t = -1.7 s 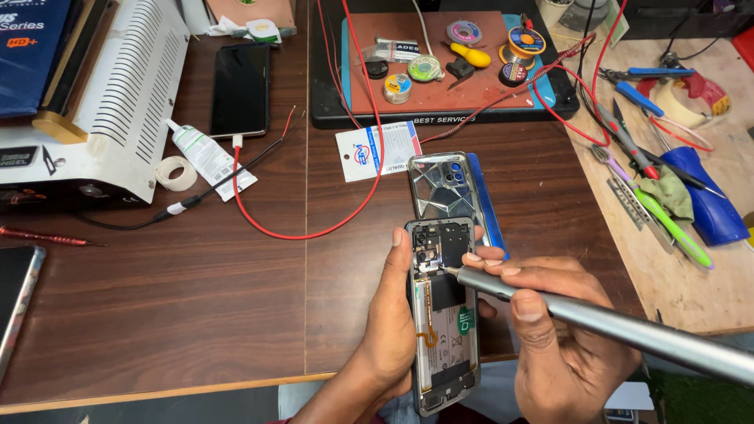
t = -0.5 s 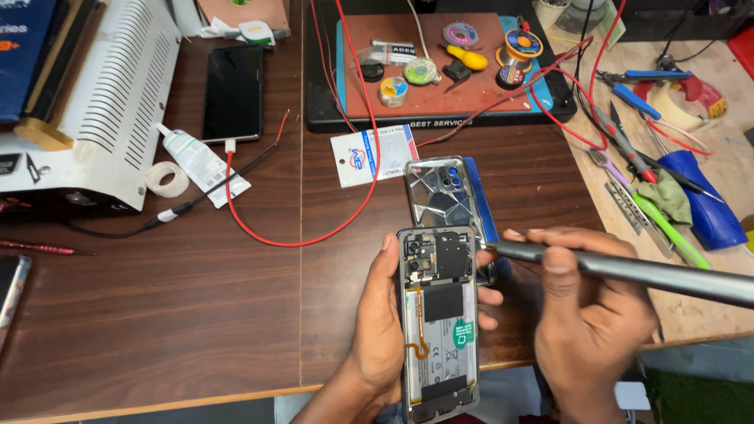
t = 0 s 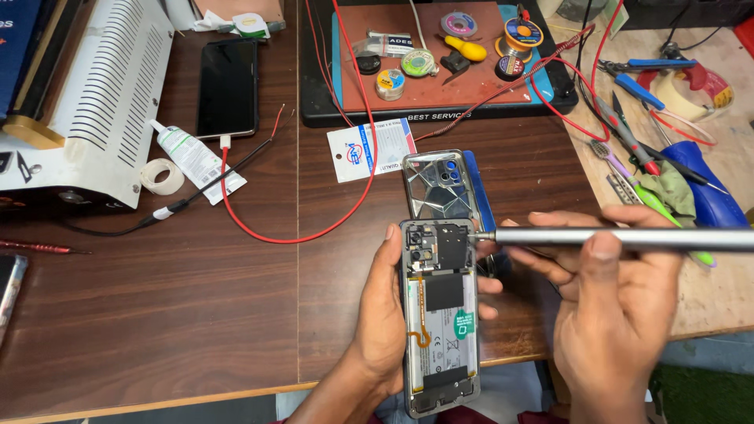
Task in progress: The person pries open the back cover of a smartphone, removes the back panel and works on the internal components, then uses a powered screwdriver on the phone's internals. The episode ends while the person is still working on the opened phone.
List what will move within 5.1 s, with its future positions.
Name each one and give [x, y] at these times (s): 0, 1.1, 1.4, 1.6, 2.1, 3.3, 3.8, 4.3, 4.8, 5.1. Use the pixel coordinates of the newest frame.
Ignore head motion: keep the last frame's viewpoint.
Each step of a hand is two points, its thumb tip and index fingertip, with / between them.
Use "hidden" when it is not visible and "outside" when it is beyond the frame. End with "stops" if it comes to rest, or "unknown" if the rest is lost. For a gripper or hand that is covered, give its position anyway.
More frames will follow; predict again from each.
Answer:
opened smartphone with exposed battery: [441, 316] [446, 328] [448, 332] [446, 333] [440, 333] [442, 332] [447, 332] [451, 340] stops
silver pen-style electric screwdriver: [622, 239] [607, 283] [613, 285] [611, 289] [606, 279] [620, 265] [606, 275] [607, 283] stops
left hand: [386, 229]/[473, 232] [391, 230]/[479, 216] [397, 242]/[475, 223] [395, 245]/[471, 227] [391, 241]/[469, 229] [387, 231]/[475, 227] [393, 229]/[483, 230] [406, 233]/[483, 223] stops
right hand: [606, 230]/[614, 207] [556, 268]/[599, 265] [556, 265]/[598, 265] [544, 269]/[585, 258] [532, 262]/[564, 257] [547, 246]/[584, 240] [531, 264]/[568, 242] [517, 269]/[555, 255] [528, 270]/[566, 257] [532, 272]/[569, 254]

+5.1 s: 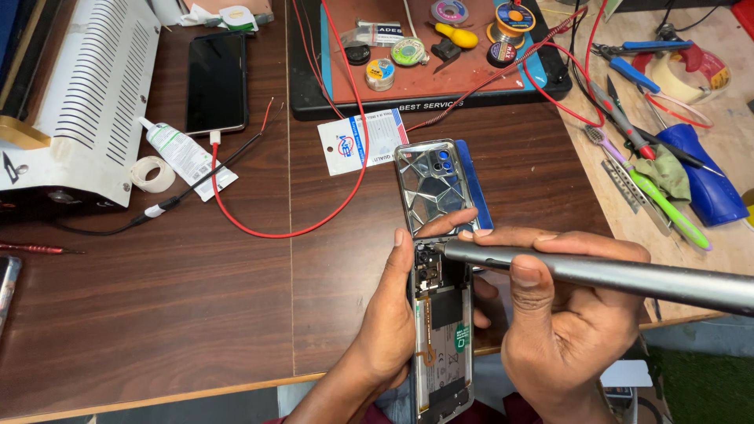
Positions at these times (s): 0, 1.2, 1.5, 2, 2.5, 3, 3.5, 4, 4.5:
silver pen-style electric screwdriver: [597, 272] [600, 265] [616, 262] [610, 252] [582, 307] [580, 342] [580, 332] stops
left hand: [393, 226]/[474, 215] [391, 224]/[478, 216] [377, 223]/[459, 208] [386, 218]/[474, 215] [386, 214]/[474, 210] [384, 223]/[470, 212] stops
right hand: [521, 259]/[559, 240] [532, 254]/[566, 237] [581, 249]/[611, 241] [562, 243]/[593, 235] [518, 295]/[552, 272] [500, 319]/[544, 295] [511, 314]/[551, 298] [496, 308]/[536, 289] [499, 306]/[537, 283]

